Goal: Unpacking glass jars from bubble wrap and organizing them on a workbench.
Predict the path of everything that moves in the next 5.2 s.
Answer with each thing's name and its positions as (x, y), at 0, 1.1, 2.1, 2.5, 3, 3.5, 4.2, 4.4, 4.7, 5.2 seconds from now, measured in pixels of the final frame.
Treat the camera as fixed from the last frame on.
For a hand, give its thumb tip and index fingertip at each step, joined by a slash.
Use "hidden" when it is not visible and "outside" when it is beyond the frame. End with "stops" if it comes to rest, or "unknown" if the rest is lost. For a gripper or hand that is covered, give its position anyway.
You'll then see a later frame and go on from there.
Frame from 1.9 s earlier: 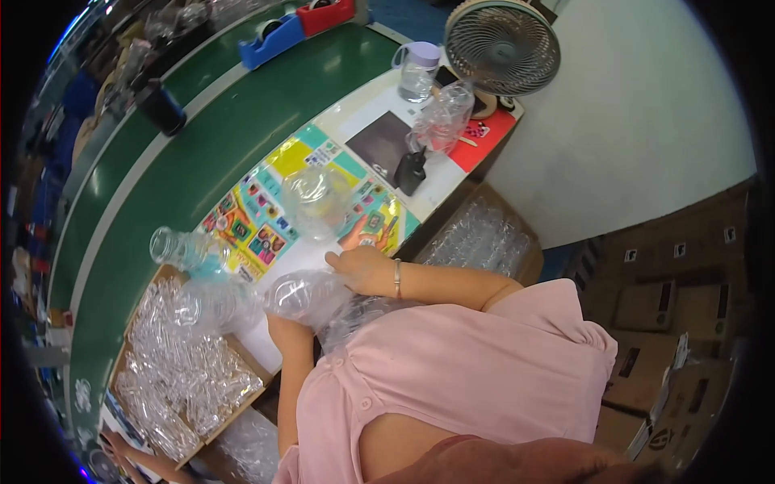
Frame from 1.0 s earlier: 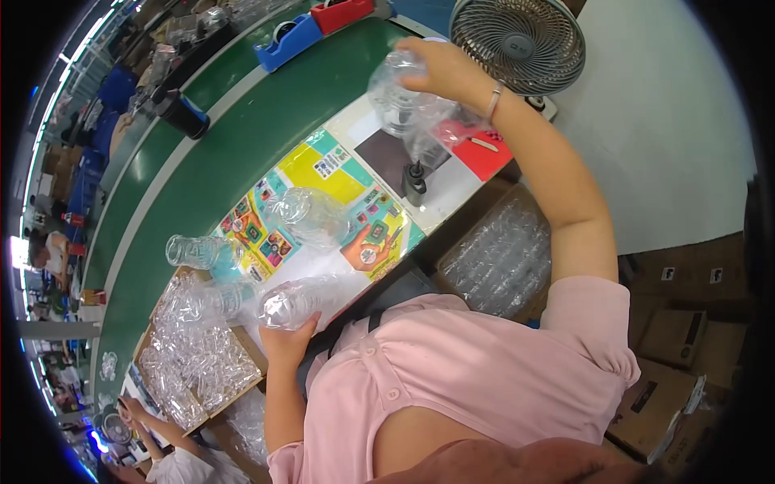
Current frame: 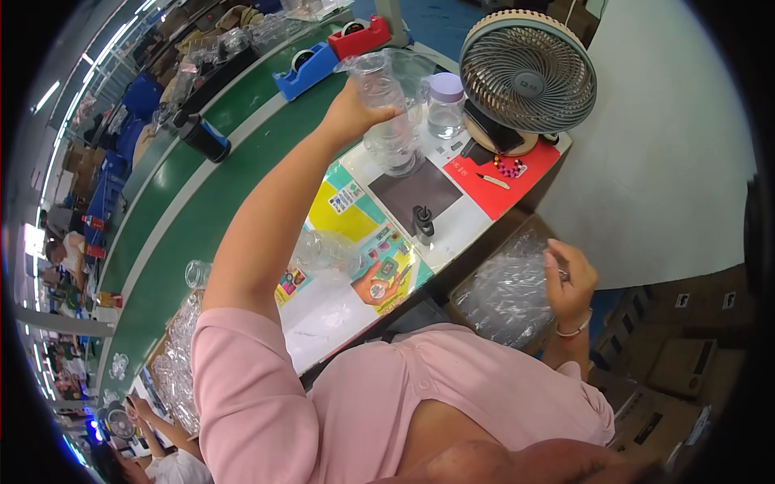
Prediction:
clear glass jar: (378, 92) (363, 109) stops
clear glass jar: (325, 253) (325, 253) (319, 256) (299, 289) (281, 254) (276, 240) stops
clear glass jar: (233, 327) (233, 327) (233, 327) (233, 327) (233, 327) (233, 327) (233, 327) (233, 327) (233, 327) (262, 321)
clear plastic bag: (521, 278) (316, 378) (321, 364) (311, 365) (279, 377) (265, 404) (264, 387) (290, 397) (265, 362) (276, 354)
clear plastic bag: (234, 328) (234, 328) (234, 328) (234, 328) (234, 328) (234, 328) (325, 250) (350, 266) (398, 279) (420, 280)
left hand: (401, 114)/(371, 79) (317, 393)/(313, 389) (320, 383)/(302, 387) (306, 382)/(296, 390) (282, 396)/(276, 404) (259, 421)/(244, 402) (257, 406)/(256, 396) (276, 396)/(275, 391) (247, 345)/(221, 335) (271, 327)/(253, 298)
right hand: (550, 256)/(551, 243) (313, 237)/(311, 216) (313, 266)/(312, 213) (284, 299)/(284, 242) (271, 266)/(274, 221) (242, 318)/(217, 280) (295, 155)/(297, 139) (348, 181)/(346, 168) (408, 201)/(405, 193) (444, 201)/(441, 193)

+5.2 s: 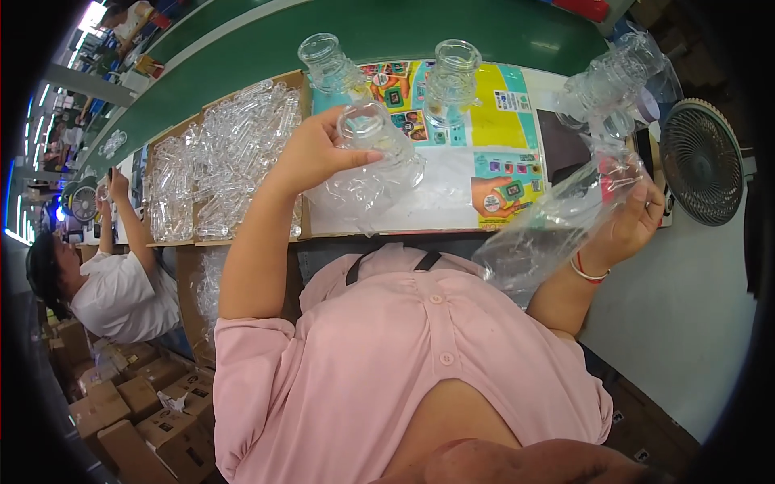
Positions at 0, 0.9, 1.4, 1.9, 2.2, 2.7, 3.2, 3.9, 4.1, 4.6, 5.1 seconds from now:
clear glass jar: (379, 144) (391, 159) (391, 159) (399, 145) (395, 197) (388, 171) (396, 176) (416, 203) (414, 186) (417, 173) (416, 176)
clear plastic bag: (354, 194) (184, 289) (219, 269) hidden hidden hidden hidden hidden hidden hidden hidden
clear plastic bag: (561, 224) (401, 96) (621, 119) (602, 245) (578, 242) (613, 166) (452, 107) (446, 282) (446, 212) (426, 163) (416, 179)
left hand: (378, 159)/(370, 116) (188, 297)/(184, 299) (227, 280)/(222, 278) (429, 151)/(374, 98) (434, 185)/(376, 120) (420, 186)/(381, 132) (323, 176)/(363, 188) (378, 160)/(386, 159) (377, 129)/(382, 129) (381, 151)/(385, 154) (373, 177)/(371, 164)
right hand: (640, 185)/(636, 176) outside unknown

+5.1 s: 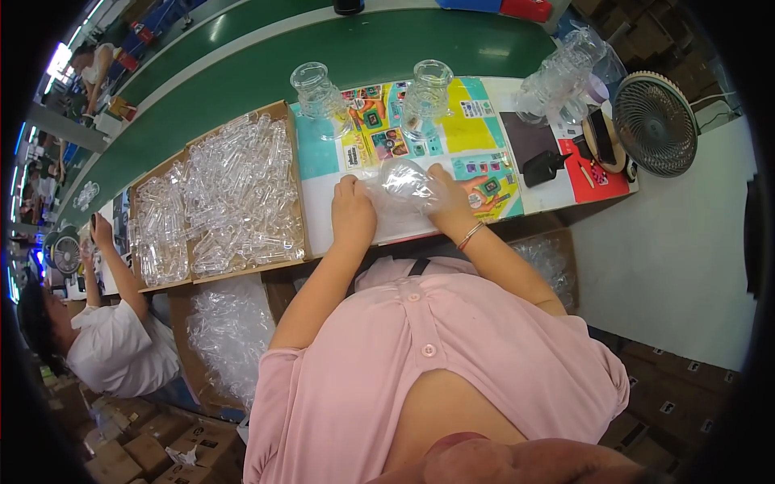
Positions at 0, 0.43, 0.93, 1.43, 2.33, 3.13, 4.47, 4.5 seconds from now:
clear glass jar: (403, 191) (421, 191) (668, 46) (599, 35) (613, 37) stops
clear plastic bag: (403, 194) (418, 194) (662, 42) (599, 36) (613, 37) stops
left hand: (365, 196)/(361, 185) (383, 199)/(381, 185) (369, 203)/(366, 194) (367, 207)/(367, 198) (353, 200)/(342, 177) (487, 289)/(490, 284) (511, 283)/(530, 252) (512, 285)/(532, 251)
right hand: (426, 193)/(423, 181) (408, 204)/(425, 151) unknown

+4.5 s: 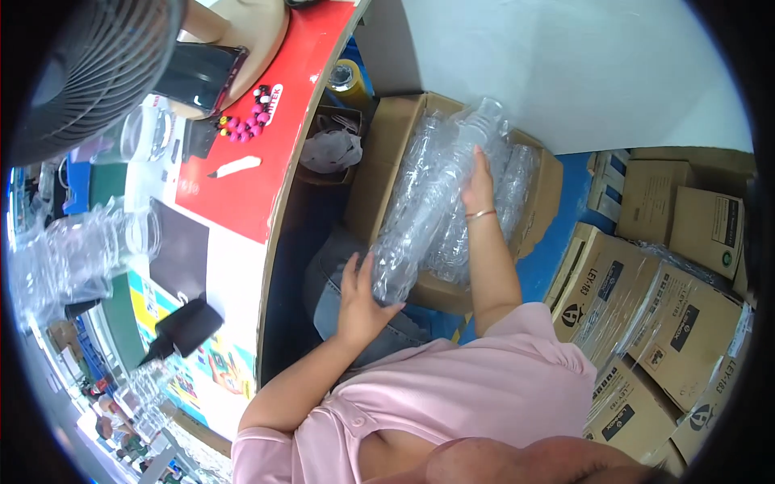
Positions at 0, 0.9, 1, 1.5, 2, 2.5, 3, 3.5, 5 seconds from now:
stack of wrapped glass jars: (436, 200) (120, 385) (113, 399) (126, 445) (163, 422) (179, 431) (188, 471) outside (202, 402)
clear glass jar: hidden hidden hidden hidden hidden (162, 446) (181, 440) stops
clear plastic bag: hidden hidden hidden hidden hidden (162, 450) (181, 443) (179, 452) (179, 452)
left hand: (395, 305)/(366, 255) (262, 450)/(229, 431) (243, 450)/(216, 434) outside/(161, 481) outside outside/(163, 483) outside unknown

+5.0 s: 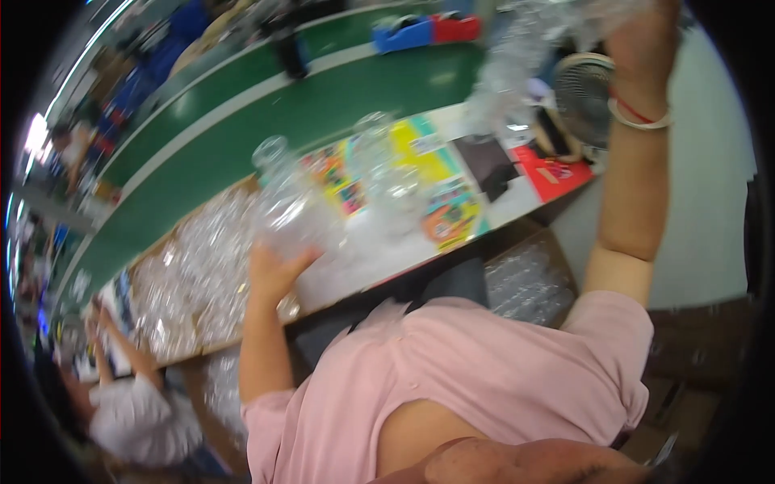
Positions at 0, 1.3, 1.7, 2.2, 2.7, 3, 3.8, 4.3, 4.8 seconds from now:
stack of wrapped glass jars: (297, 220) (298, 236) (300, 234) (300, 233) (297, 231) (297, 231) (220, 209) (210, 208) (282, 204)
clear plastic bag: hidden hidden hidden hidden hidden hidden (322, 246) (322, 246) (328, 263)
left hand: (315, 255)/(291, 223) (312, 270)/(286, 236) (315, 266)/(283, 228) (312, 264)/(278, 222) (315, 268)/(241, 201) (315, 249)/(248, 187) (173, 213)/(159, 180) (190, 202)/(171, 185) (292, 211)/(271, 186)

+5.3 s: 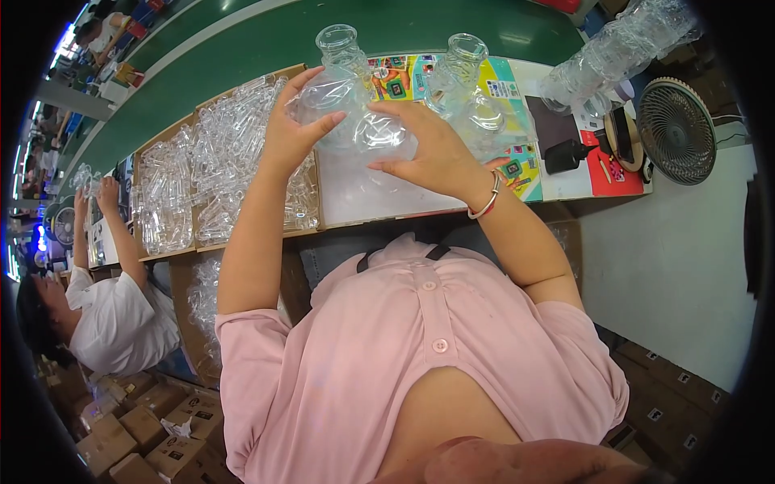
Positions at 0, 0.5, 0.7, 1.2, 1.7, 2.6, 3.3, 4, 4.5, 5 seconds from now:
clear glass jar: (383, 143) (395, 150) (395, 150) (397, 152) (357, 168) (388, 180) (391, 188) (618, 119) (634, 122) (634, 122)
clear plastic bag: (383, 143) (415, 94) (496, 100) (593, 134) (380, 135) (387, 183) (386, 189) (617, 121) (634, 122) (634, 122)
clear plastic bag: (482, 123) (482, 123) (482, 123) (482, 123) (482, 123) (482, 123) (482, 123) (482, 123) (482, 123) (637, 189)
left hand: (344, 116)/(323, 73) (323, 104)/(287, 64) (316, 155)/(266, 116) (401, 170)/(351, 109) (325, 177)/(333, 143) (353, 168)/(350, 156) (379, 199)/(380, 179) (368, 203)/(368, 183) (370, 206)/(370, 185) (429, 180)/(424, 139)
right hand: (376, 166)/(377, 108) (427, 105)/(409, 64) (532, 118)/(508, 66) (642, 150)/(643, 107) (398, 174)/(392, 92) (429, 193)/(429, 191) (398, 216)/(398, 161) (618, 124)/(636, 103) (603, 139)/(627, 107) (721, 200)/(718, 184)

